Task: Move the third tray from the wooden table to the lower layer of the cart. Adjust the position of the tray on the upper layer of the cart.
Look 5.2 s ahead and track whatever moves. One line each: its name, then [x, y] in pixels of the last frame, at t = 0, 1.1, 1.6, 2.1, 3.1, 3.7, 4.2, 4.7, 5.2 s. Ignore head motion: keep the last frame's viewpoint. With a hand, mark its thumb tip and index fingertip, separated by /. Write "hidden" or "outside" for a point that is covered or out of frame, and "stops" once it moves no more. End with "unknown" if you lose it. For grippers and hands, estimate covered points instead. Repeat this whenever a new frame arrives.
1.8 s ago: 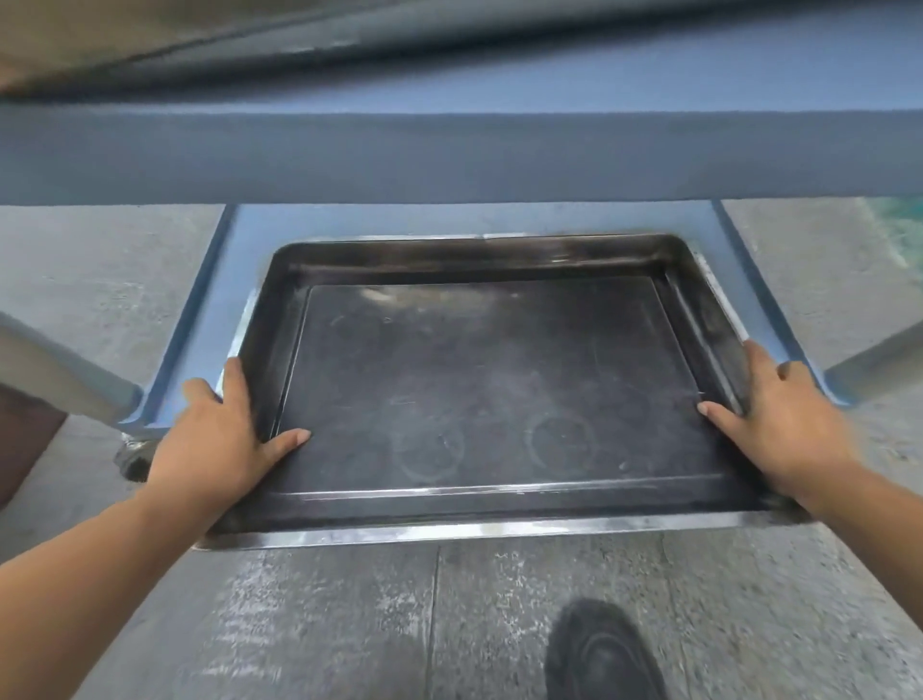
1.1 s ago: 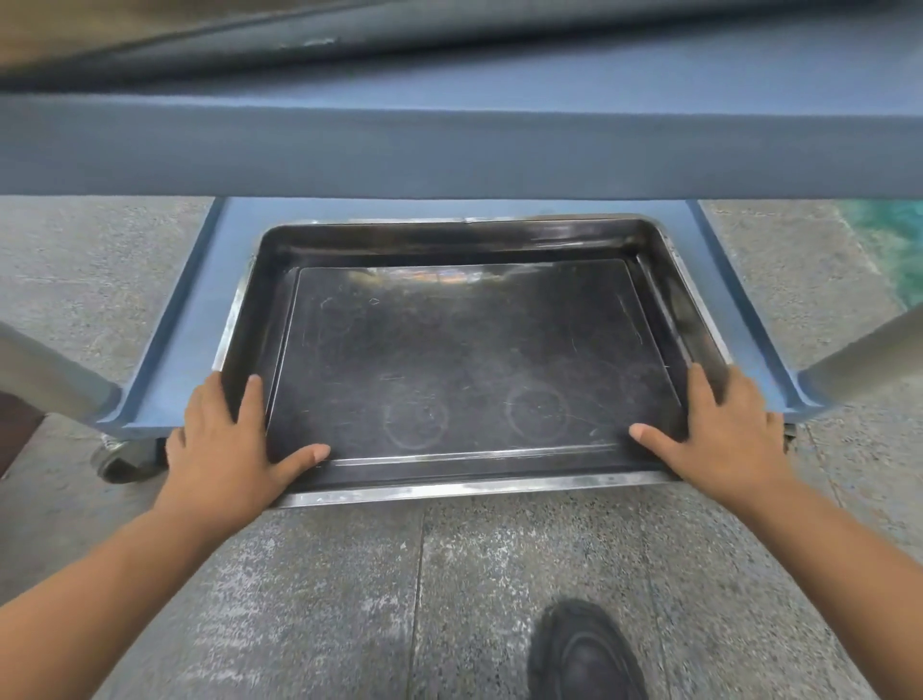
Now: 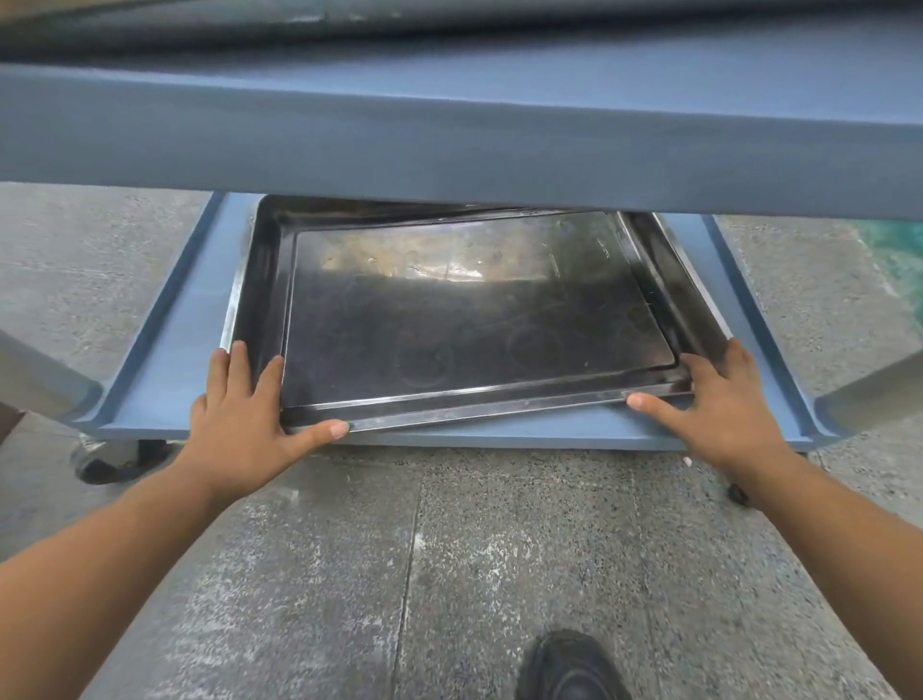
dark steel tray: [469, 300] [439, 264] [441, 262] [238, 215] stops
left hand: [340, 421]/[275, 352] [362, 399]/[293, 355] [365, 400]/[301, 355] [368, 404]/[295, 370] unknown
right hand: [630, 394]/[683, 352] [628, 347]/[666, 320] [627, 349]/[664, 321] [583, 411]/[638, 344] unknown

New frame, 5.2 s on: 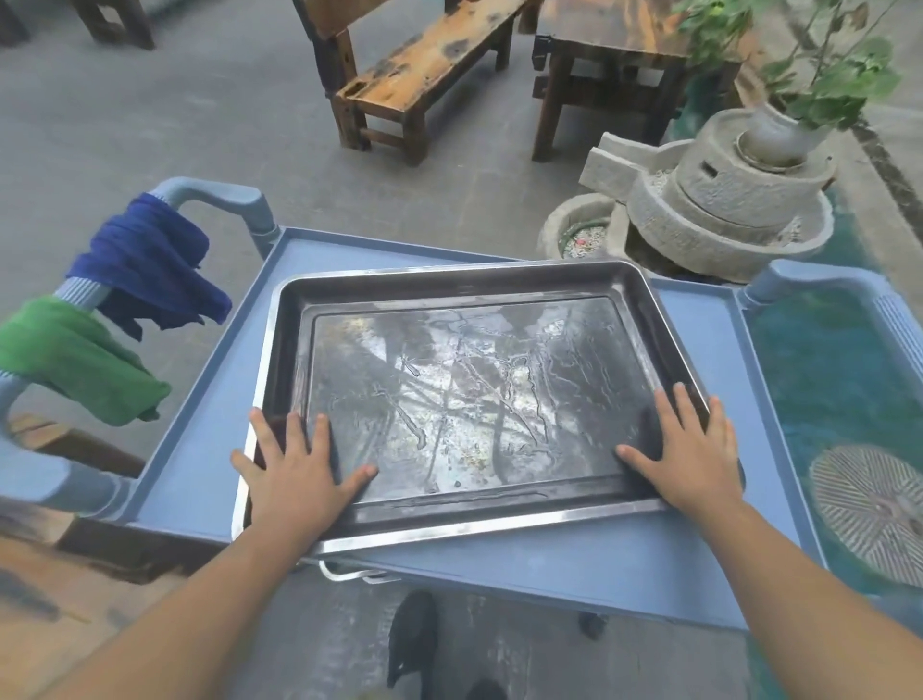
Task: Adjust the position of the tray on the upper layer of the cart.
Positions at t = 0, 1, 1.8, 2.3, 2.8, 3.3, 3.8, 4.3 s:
steel tray with wet streaks: [476, 400] [495, 378] [497, 386] [493, 411] [485, 434] [484, 446] [468, 444] [468, 444]
left hand: [372, 458]/[316, 422] [380, 415]/[346, 380] [383, 439]/[344, 393] [373, 468]/[334, 417] [363, 494]/[326, 440] [350, 498]/[322, 456] [341, 550]/[328, 524] [327, 684]/[333, 640]
right hand: [618, 442]/[662, 388] [621, 452]/[669, 421] [619, 467]/[669, 432] [621, 500]/[670, 458] [623, 528]/[674, 484] [623, 544]/[675, 504] [623, 589]/[647, 552] outside/[586, 679]

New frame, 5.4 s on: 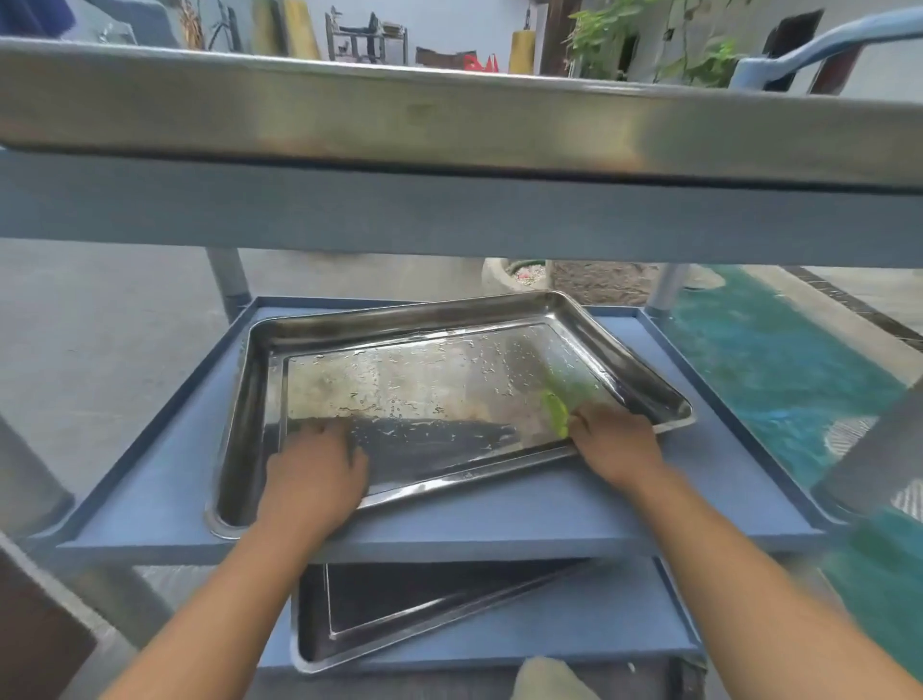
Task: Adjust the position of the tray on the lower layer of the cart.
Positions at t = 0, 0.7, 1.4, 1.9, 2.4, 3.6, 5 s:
dark steel tray: [418, 595] [418, 595] [418, 595] [418, 595] [418, 595] [418, 595] [462, 568]
shiny steel tray with droplets: [433, 397] [476, 407] [467, 425] [465, 419] [456, 418] [448, 404] [448, 404]
left hand: [353, 446]/[346, 430] [356, 442]/[350, 448] [327, 450]/[320, 459] [288, 464]/[272, 427] [275, 464]/[259, 438] [385, 612]/[379, 591] [391, 614]/[359, 576]
right hand: [576, 415]/[582, 430] [602, 466]/[604, 504] [599, 471]/[611, 485] [627, 472]/[656, 431] [622, 471]/[649, 441] [516, 607]/[521, 575] [517, 608]/[554, 575]

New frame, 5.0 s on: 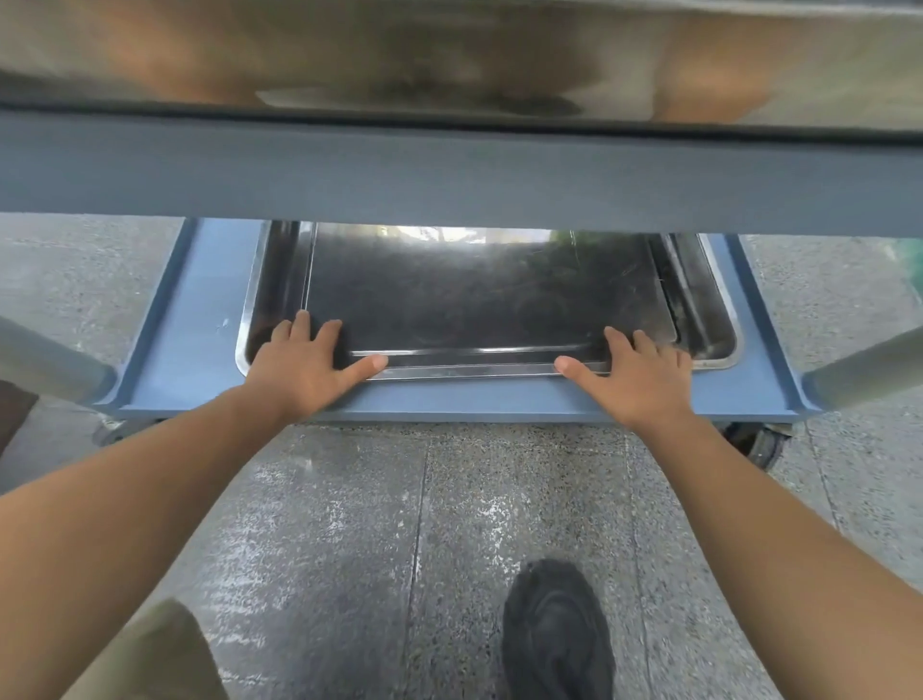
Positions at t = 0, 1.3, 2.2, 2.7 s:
dark steel tray: [487, 286] [487, 284] [463, 305] [462, 308]
left hand: [380, 359]/[338, 317] [363, 315]/[301, 261] [343, 366]/[280, 306] [335, 377]/[279, 315]
right hand: [560, 360]/[610, 326] [610, 322]/[673, 275] [604, 373]/[670, 321] [609, 380]/[654, 329]

